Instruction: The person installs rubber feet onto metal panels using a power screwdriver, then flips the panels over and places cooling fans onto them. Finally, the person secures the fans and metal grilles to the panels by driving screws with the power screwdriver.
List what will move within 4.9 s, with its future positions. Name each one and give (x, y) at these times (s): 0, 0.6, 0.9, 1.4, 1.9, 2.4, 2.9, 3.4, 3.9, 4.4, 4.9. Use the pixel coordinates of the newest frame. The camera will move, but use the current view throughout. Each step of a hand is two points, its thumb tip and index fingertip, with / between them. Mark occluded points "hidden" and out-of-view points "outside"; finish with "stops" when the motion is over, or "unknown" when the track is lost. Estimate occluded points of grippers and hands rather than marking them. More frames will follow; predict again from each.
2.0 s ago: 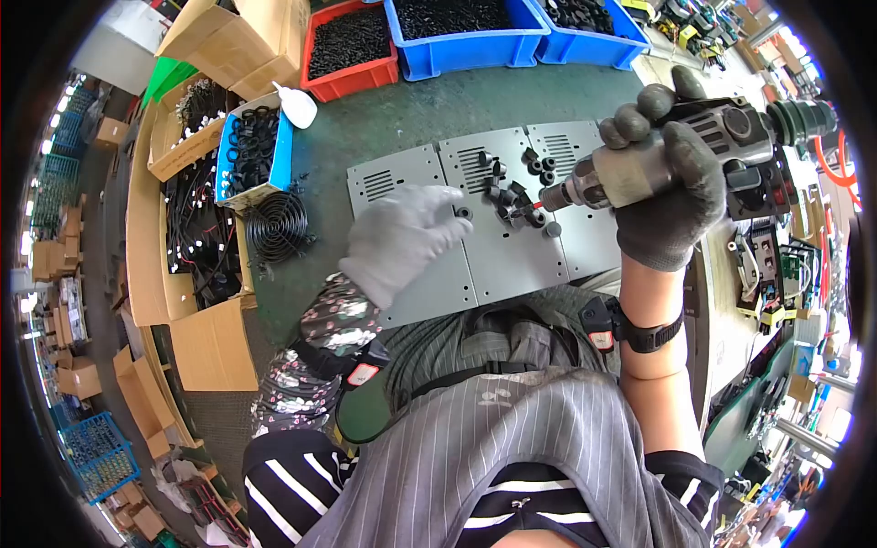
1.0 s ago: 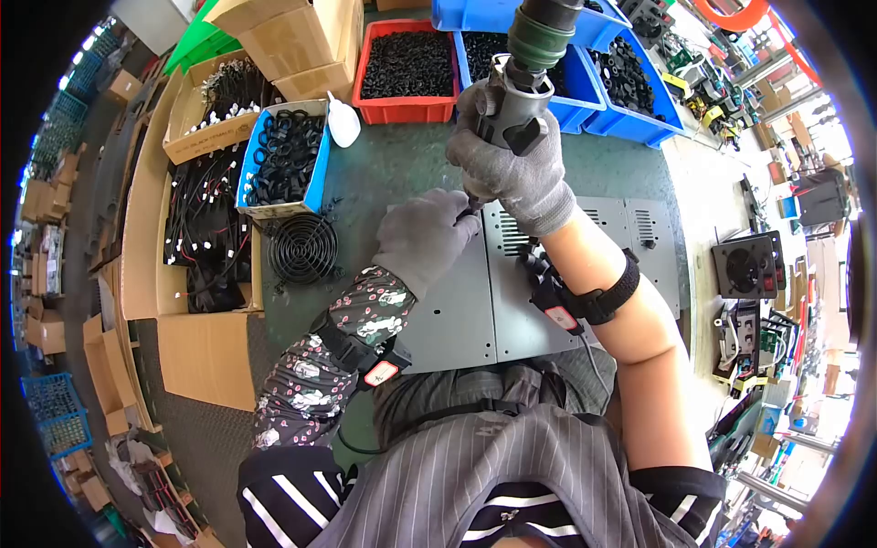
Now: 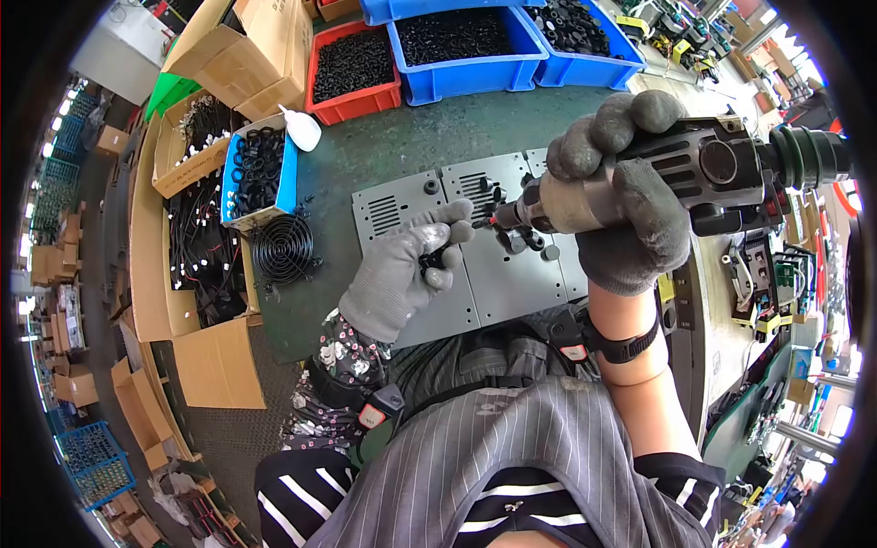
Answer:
power screwdriver: (658, 181) (663, 184) (657, 181) (661, 186) (680, 206) (687, 192) (671, 156) (537, 64) (460, 61) (623, 133) (653, 189)
black rubber foot: hidden hidden hidden hidden hidden hidden (473, 189) (451, 181) stops
handful of black screws: (433, 259) (441, 262) (434, 262) (448, 259) (472, 255) hidden hidden hidden hidden (410, 214) (439, 258)
left hand: (437, 225)/(462, 211) (448, 229)/(463, 208) (443, 229)/(460, 207) (444, 213)/(481, 232) (471, 212)/(507, 228) (509, 220)/(511, 220) (473, 196)/(468, 179) (455, 189)/(447, 172) (456, 184)/(442, 175) (416, 177)/(439, 177) (441, 218)/(471, 211)
right hand: (633, 186)/(645, 101) (632, 177)/(656, 115) (636, 191)/(645, 108) (640, 197)/(652, 112) (664, 209)/(680, 145) (701, 181)/(701, 142) (673, 144)/(672, 106) (505, 66)/(506, 32) (415, 96)/(419, 60) (596, 137)/(597, 64) (657, 196)/(657, 114)

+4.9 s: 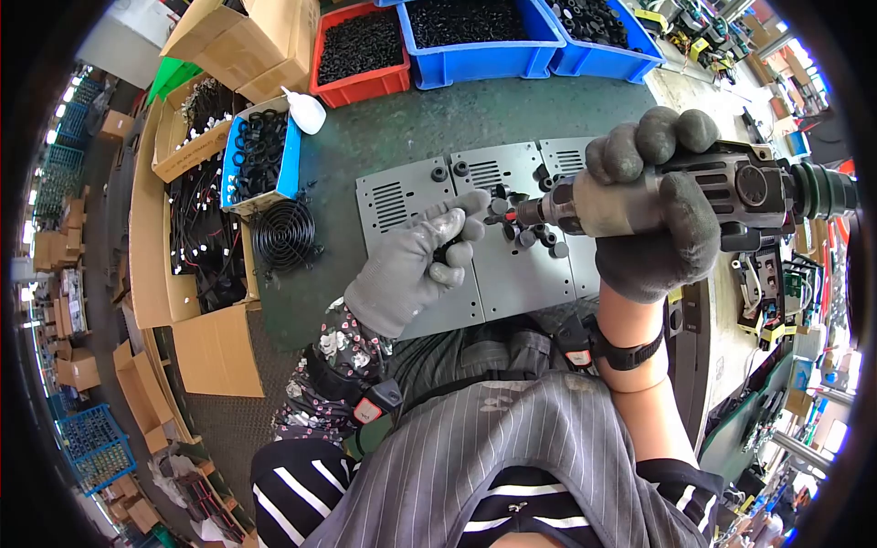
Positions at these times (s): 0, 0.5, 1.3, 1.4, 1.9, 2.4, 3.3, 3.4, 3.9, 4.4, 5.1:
power screwdriver: (678, 195) (681, 217) (679, 172) (674, 165) (493, 72) (329, 69) (632, 140) (672, 172) (730, 235) (732, 253) (724, 214)
handful of black screws: (445, 251) (463, 253) hidden hidden hidden hidden (389, 219) (423, 236) (459, 252) (499, 271) hidden
left hand: (449, 208)/(481, 202) (464, 212)/(500, 215) (455, 199)/(456, 182) (418, 225)/(422, 211) (355, 210)/(349, 194) (367, 196)/(356, 193) (391, 187)/(415, 174) (429, 195)/(456, 192) (502, 214)/(523, 213) (506, 220)/(518, 261) (504, 169)/(495, 160)
right hand: (683, 203)/(686, 114) (666, 224)/(682, 134) (702, 162)/(694, 116) (696, 158)/(686, 108) (469, 59)/(450, 52) (290, 122)/(295, 80) (613, 128)/(626, 51) (659, 166)/(673, 97) (729, 236)/(744, 176) (732, 264)/(755, 196) (737, 211)/(738, 169)

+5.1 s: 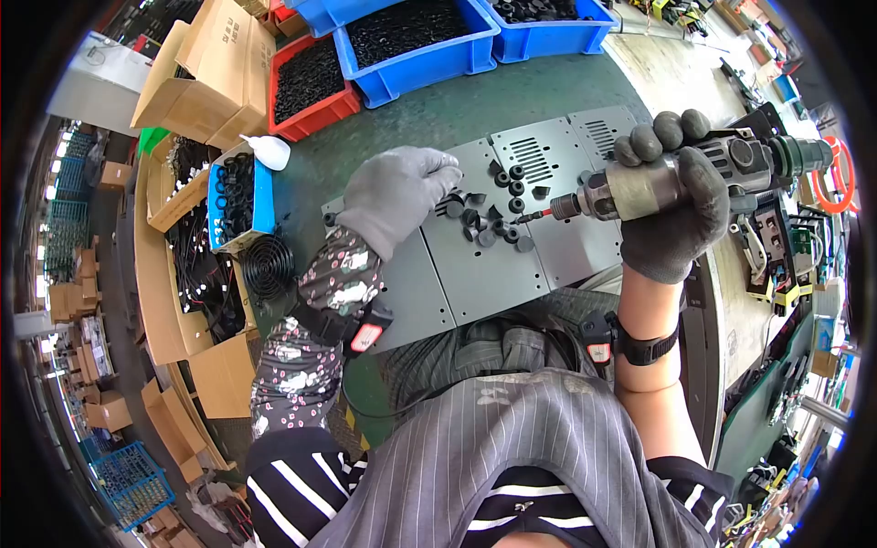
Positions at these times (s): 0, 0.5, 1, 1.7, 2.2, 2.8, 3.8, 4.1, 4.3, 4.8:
power screwdriver: (685, 175) (674, 150) (623, 76) (490, 42) (643, 121) (685, 199) (717, 199) (707, 171) (686, 133) (548, 37)
black rubber foot: hidden (502, 179) (502, 179) (502, 179) (502, 179) (502, 179) (502, 179) (502, 176) (493, 143) (498, 143)
left hand: (451, 174)/(444, 165) (491, 162)/(497, 149) (480, 156)/(478, 140) (488, 159)/(480, 149) (429, 110)/(449, 110) (449, 210)/(465, 196) (508, 196)/(512, 193) (504, 184)/(500, 164) (498, 155)/(494, 141) (508, 154)/(493, 143)
right hand: (700, 169)/(694, 119) (686, 143)/(676, 92) (604, 54)/(596, 28) (450, 65)/(458, 41) (612, 120)/(616, 53) (685, 207)/(703, 125) (740, 210)/(739, 146) (718, 169)/(714, 116) (683, 118)/(679, 76) (496, 57)/(505, 23)

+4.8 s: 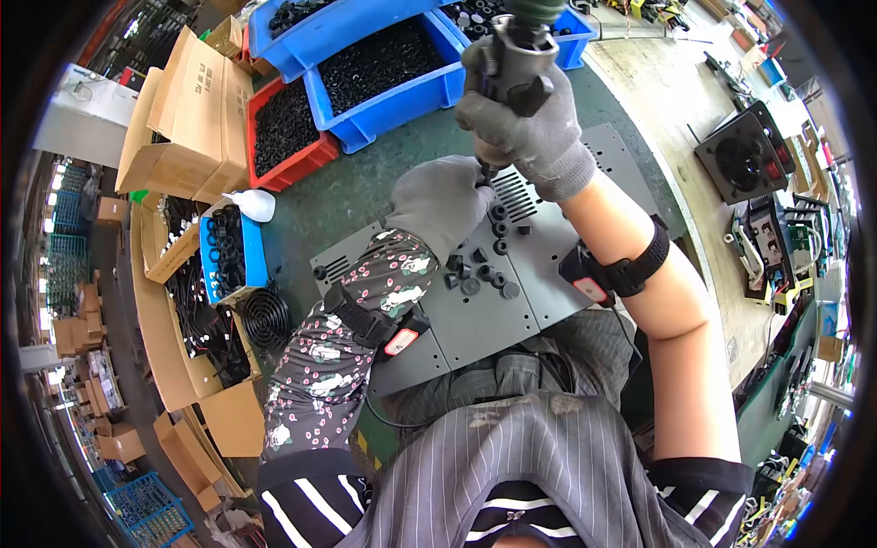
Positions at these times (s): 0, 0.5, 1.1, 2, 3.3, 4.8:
power screwdriver: (517, 75) (490, 76) (683, 233) (679, 309) (668, 83) (709, 312)
black rubber foot: hidden hidden hidden hidden (563, 154) (551, 211)
handful of black screws: hidden hidden (412, 254) hidden hidden (472, 308)
left hand: (489, 193)/(474, 182) (484, 193)/(473, 180) (418, 217)/(445, 203) (456, 285)/(483, 272) (554, 170)/(550, 156) (476, 269)/(505, 275)
right hand: (462, 106)/(469, 64) (446, 105)/(448, 70) (679, 240)/(687, 148) (689, 329)/(717, 197) (636, 79)/(644, 52) (721, 326)/(748, 229)

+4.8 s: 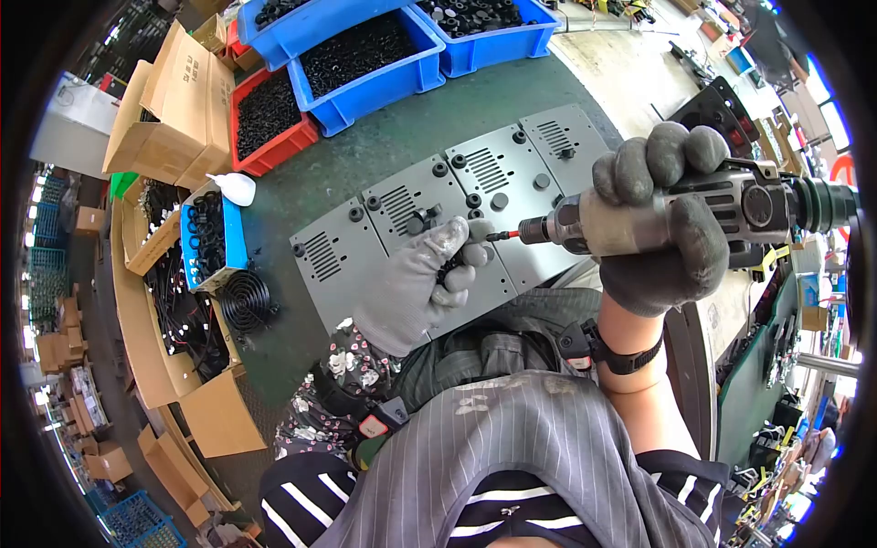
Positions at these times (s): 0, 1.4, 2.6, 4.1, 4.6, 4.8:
power screwdriver: (678, 212) (713, 179) (576, 29) (751, 235) (752, 261) (753, 221)
handful of black screws: (451, 264) hidden hidden (518, 241) hidden hidden
left hand: (453, 224)/(482, 232) (556, 166)/(538, 157) (541, 129)/(527, 123) (520, 204)/(549, 209) (563, 205)/(576, 230) (581, 184)/(575, 188)
right hand: (692, 220)/(698, 137) (714, 175)/(714, 143) (540, 43)/(541, 29) (765, 242)/(772, 179) (755, 279)/(765, 242) (767, 219)/(770, 185)

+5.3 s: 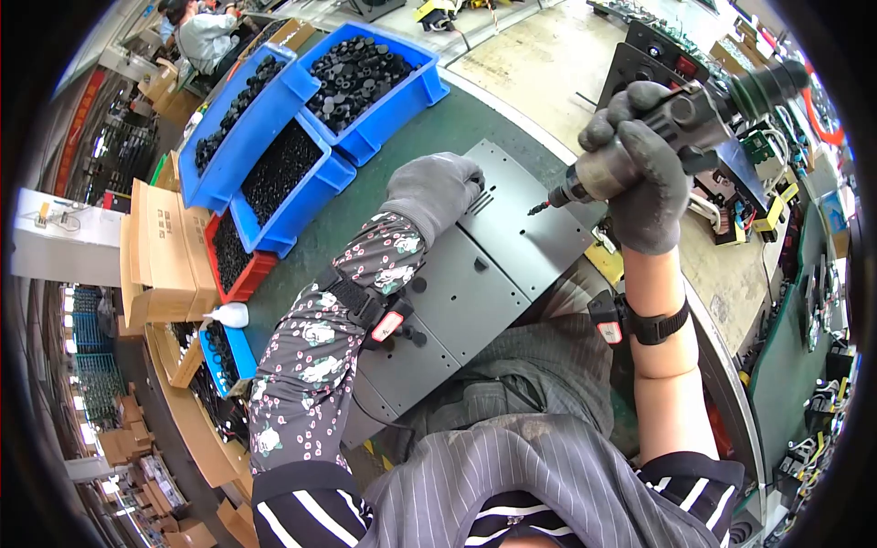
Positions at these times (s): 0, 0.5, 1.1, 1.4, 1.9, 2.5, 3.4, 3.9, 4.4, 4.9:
power screwdriver: (658, 141) (538, 40) (470, 43) (513, 44) (681, 282) (618, 368) (685, 292) (724, 261) (697, 181) (643, 166)
black rubber foot: (480, 263) (480, 263) (480, 263) (480, 263) (480, 263) (480, 263) (505, 251) (520, 244) (589, 235) (581, 234)
left hand: (474, 185)/(473, 173) (495, 154)/(487, 144) (495, 155)/(484, 149) (492, 155)/(482, 146) (410, 220)/(438, 221) (433, 327)/(456, 321) (472, 291)/(474, 278) (518, 253)/(515, 235) (592, 248)/(581, 227) (585, 242)/(573, 229)
right hand: (635, 128)/(636, 93) (496, 46)/(507, 23) (441, 77)/(449, 53) (462, 70)/(475, 41) (634, 312)/(647, 250) (643, 390)/(665, 284) (710, 294)/(710, 232) (739, 249)/(739, 201) (677, 177)/(675, 136) (604, 170)/(605, 135)

